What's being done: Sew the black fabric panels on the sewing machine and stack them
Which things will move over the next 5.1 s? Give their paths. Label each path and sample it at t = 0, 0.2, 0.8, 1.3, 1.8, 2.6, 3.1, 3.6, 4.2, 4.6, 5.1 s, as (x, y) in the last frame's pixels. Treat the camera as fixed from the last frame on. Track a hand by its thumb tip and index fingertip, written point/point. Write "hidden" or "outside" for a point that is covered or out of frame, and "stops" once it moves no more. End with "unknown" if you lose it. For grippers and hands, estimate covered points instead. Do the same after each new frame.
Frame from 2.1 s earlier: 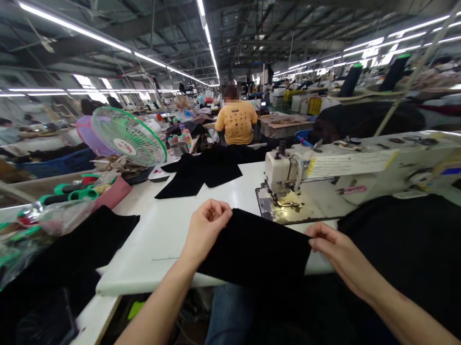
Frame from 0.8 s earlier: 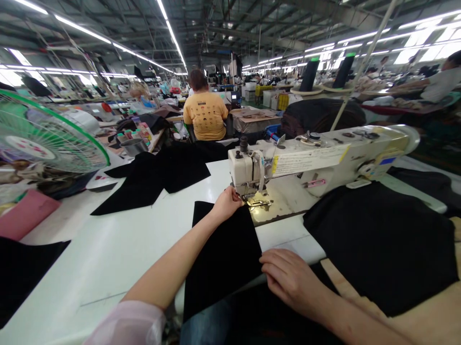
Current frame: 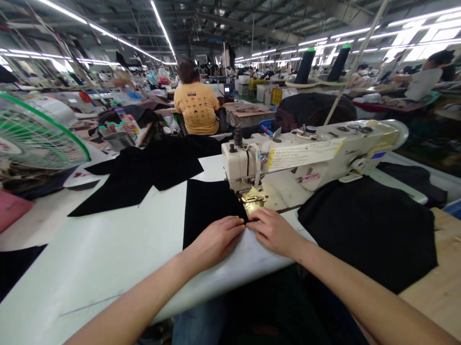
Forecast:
black fabric panel: (212, 209) (209, 198) (199, 184) (194, 188) stops
black fabric panel: (371, 230) (371, 230) (371, 230) (381, 250) (455, 261) hidden outside outside (225, 260) (207, 300) (206, 304)
left hand: (241, 237)/(250, 231) (235, 221)/(244, 218) (221, 203)/(218, 190) (225, 187)/(227, 184) (213, 170)/(207, 174) (299, 301)/(272, 307) unknown
right hand: (254, 229)/(245, 229) (250, 215)/(243, 215) (318, 233)/(317, 229) (343, 233)/(346, 238) (412, 230)/(413, 232) (372, 313)/(367, 304) unknown

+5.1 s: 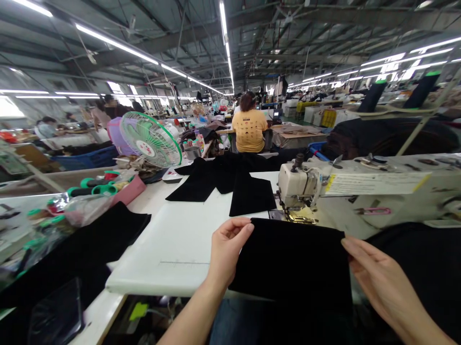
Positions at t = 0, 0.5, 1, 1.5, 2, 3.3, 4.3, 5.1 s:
black fabric panel: (292, 261) (296, 265) (290, 262) (291, 262) (264, 265) (267, 239) (256, 204) (253, 202)
left hand: (253, 225)/(250, 224) (256, 226)/(251, 229) (254, 223)/(244, 222) (256, 227)/(243, 226) (268, 208)/(269, 207) (297, 290)/(311, 287) (279, 211)/(285, 211) (259, 193)/(261, 191)
right hand: (343, 241)/(339, 236) (345, 240)/(345, 235) (344, 239)/(344, 235) (345, 235)/(349, 239) (316, 292)/(317, 298) (323, 288)/(303, 276) (314, 234)/(303, 226) (386, 275)/(385, 273)

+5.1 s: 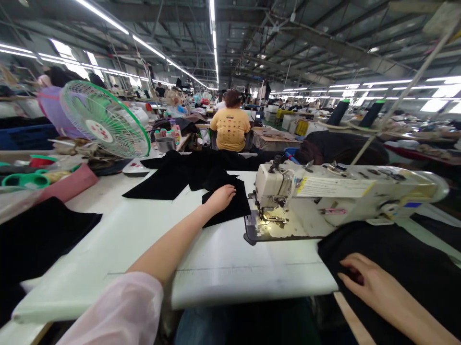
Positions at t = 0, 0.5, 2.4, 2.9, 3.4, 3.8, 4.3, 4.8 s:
black fabric panel: (400, 273) (405, 280) hidden (310, 267) (273, 295) (250, 265) (264, 270) (274, 268)
left hand: (236, 193)/(237, 192) (247, 194)/(244, 190) (347, 289)/(313, 287) unknown
right hand: (340, 269)/(338, 267) (342, 279)/(339, 271) unknown

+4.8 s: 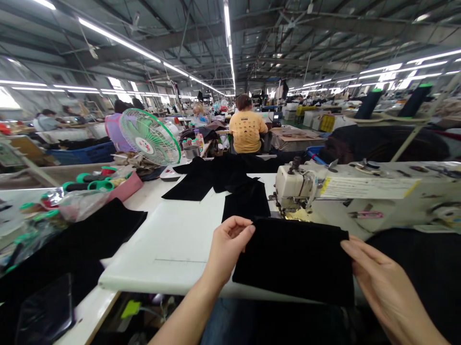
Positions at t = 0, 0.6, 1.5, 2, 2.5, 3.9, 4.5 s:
black fabric panel: (295, 261) (294, 262) (293, 256) (266, 245) (263, 268) (262, 222) (259, 202)
left hand: (255, 227)/(252, 227) (255, 223)/(251, 225) (251, 224)/(235, 226) (250, 194)/(237, 198) (277, 221)/(279, 220) (285, 255)/(294, 253) (278, 218)/(283, 218)
right hand: (343, 241)/(343, 239) (342, 242)/(342, 237) (341, 239)/(343, 244) (325, 275)/(330, 275) (318, 298)/(305, 298) (300, 257)/(289, 251) (292, 231)/(285, 225)

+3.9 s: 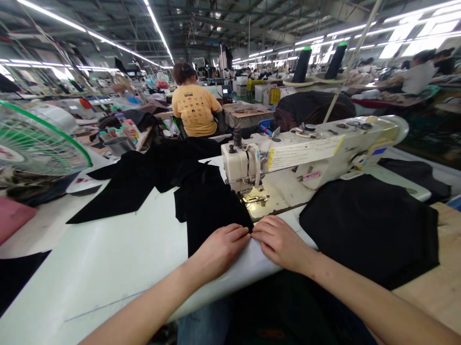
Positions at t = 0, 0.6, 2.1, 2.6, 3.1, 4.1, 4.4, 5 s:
black fabric panel: (216, 218) (210, 195) (196, 182) (227, 136) hidden hidden hidden hidden
black fabric panel: (371, 228) (371, 228) (371, 228) (371, 228) (371, 228) (389, 235) (413, 339) (247, 227)
left hand: (244, 246)/(253, 239) (233, 207)/(240, 204) (189, 165)/(185, 161) (237, 140)/(234, 137) unknown
right hand: (259, 241)/(248, 240) (249, 216)/(242, 212) (243, 233)/(237, 236) unknown

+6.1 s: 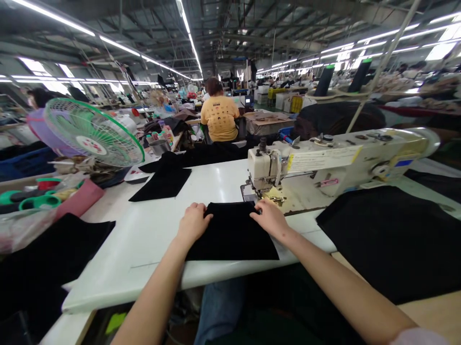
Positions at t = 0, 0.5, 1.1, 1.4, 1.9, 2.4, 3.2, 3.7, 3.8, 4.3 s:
black fabric panel: (232, 232) (244, 241) (257, 237) (259, 239) (256, 232) (263, 231) (261, 232) (280, 257) (280, 261) (290, 269)
left hand: (210, 214)/(207, 215) (216, 220)/(216, 212) (219, 211)/(216, 210) (219, 209)/(216, 211) (221, 207)/(212, 208) (223, 210)/(210, 212) (220, 211)/(207, 213) (280, 226)/(274, 215) (287, 230)/(284, 220) (287, 225)/(287, 230)
right hand: (252, 213)/(256, 214) (275, 223)/(273, 214) (295, 217)/(296, 210) (297, 215)/(298, 209) (297, 213)/(296, 211) (299, 207)/(299, 206) (304, 206)/(296, 205) (292, 222)/(293, 209) (292, 223)/(292, 211) (296, 220)/(299, 217)

